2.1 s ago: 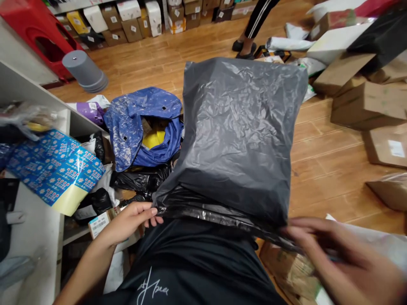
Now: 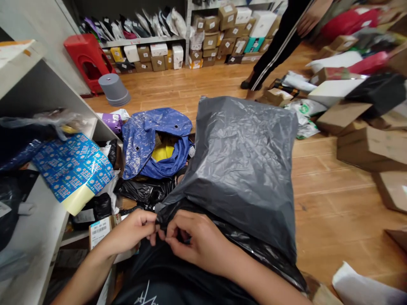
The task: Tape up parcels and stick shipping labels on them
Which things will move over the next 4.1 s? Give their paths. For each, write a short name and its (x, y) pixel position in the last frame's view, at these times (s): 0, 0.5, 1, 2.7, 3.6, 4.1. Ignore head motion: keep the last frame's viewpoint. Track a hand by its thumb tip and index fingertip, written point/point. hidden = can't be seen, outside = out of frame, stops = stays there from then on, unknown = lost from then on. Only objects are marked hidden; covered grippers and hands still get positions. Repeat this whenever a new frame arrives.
dark gray plastic mailer parcel: (242, 174) (231, 169) (222, 171) (253, 176) (283, 180) (253, 176)
left hand: (160, 230)/(163, 240) (159, 224)/(161, 216) (156, 201)/(156, 184) unknown

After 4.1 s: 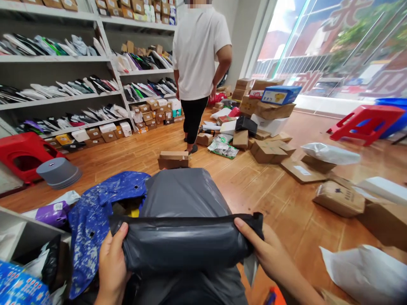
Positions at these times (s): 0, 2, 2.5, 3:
dark gray plastic mailer parcel: (186, 227) (181, 200) (182, 191) (184, 183)
right hand: (234, 218)/(230, 229) (202, 240)/(206, 207) (220, 184)/(218, 191) (227, 153)/(225, 160)

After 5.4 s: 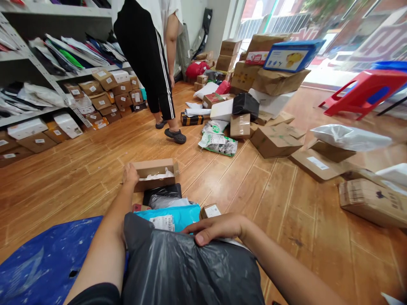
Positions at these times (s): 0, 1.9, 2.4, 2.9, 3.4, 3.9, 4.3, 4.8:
right hand: (196, 244)/(179, 248) outside outside unknown

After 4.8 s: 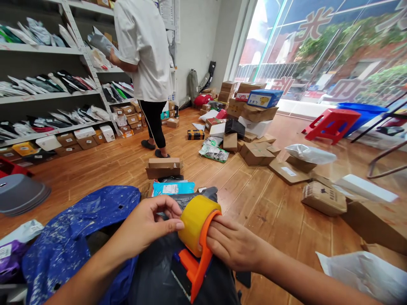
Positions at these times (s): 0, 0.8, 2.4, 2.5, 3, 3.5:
dark gray plastic mailer parcel: (167, 263) (167, 263) (167, 263) (167, 263) (167, 263) (187, 245)
orange and blue tape dispenser with tape roll: (196, 242) (198, 253) (230, 232) (255, 216) (258, 206) (245, 215)
left hand: (186, 223)/(180, 215) (180, 226)/(175, 233) (104, 219)/(104, 221) (97, 220)/(96, 221) (127, 208)/(128, 210) (160, 210)/(159, 213)
right hand: (213, 244)/(200, 238) (213, 266)/(198, 248) (241, 238)/(226, 217) (260, 227)/(240, 206) (259, 208)/(250, 204) (245, 224)/(240, 220)

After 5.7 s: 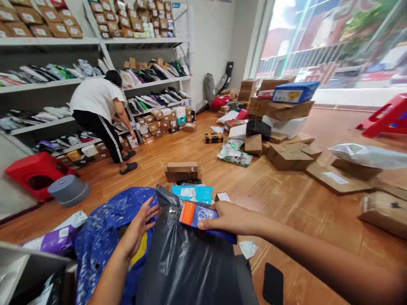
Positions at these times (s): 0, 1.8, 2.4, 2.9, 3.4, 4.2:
dark gray plastic mailer parcel: (191, 258) (185, 258) (174, 277) (189, 260) (213, 270) (198, 269)
orange and blue tape dispenser with tape roll: (207, 220) (194, 220) (220, 244) (251, 258) (232, 211) (203, 219)
left hand: (152, 204)/(157, 198) (160, 253)/(167, 209) (159, 237)/(164, 231) (164, 227)/(169, 233) (182, 214)/(184, 206) (192, 276)/(183, 233)
right hand: (196, 226)/(211, 226) (183, 228)/(199, 230) (214, 256)/(225, 252) (257, 270)/(248, 262) (218, 204)/(238, 225) (190, 221)/(202, 229)

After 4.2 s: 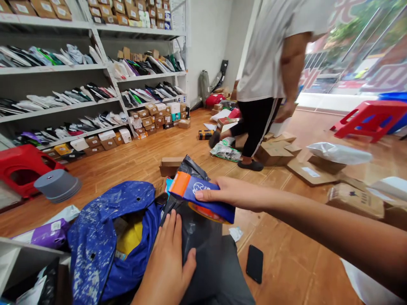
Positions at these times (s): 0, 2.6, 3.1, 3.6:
dark gray plastic mailer parcel: (197, 237) (180, 213) (179, 206) (195, 215)
orange and blue tape dispenser with tape roll: (202, 197) (241, 224) (249, 234) (217, 220)
left hand: (190, 249)/(181, 215) (154, 215)/(158, 216) (158, 206)/(162, 209) (163, 215)/(167, 213)
right hand: (193, 196)/(200, 207) (239, 231)/(239, 232) (252, 236)/(241, 236) (216, 216)/(216, 230)

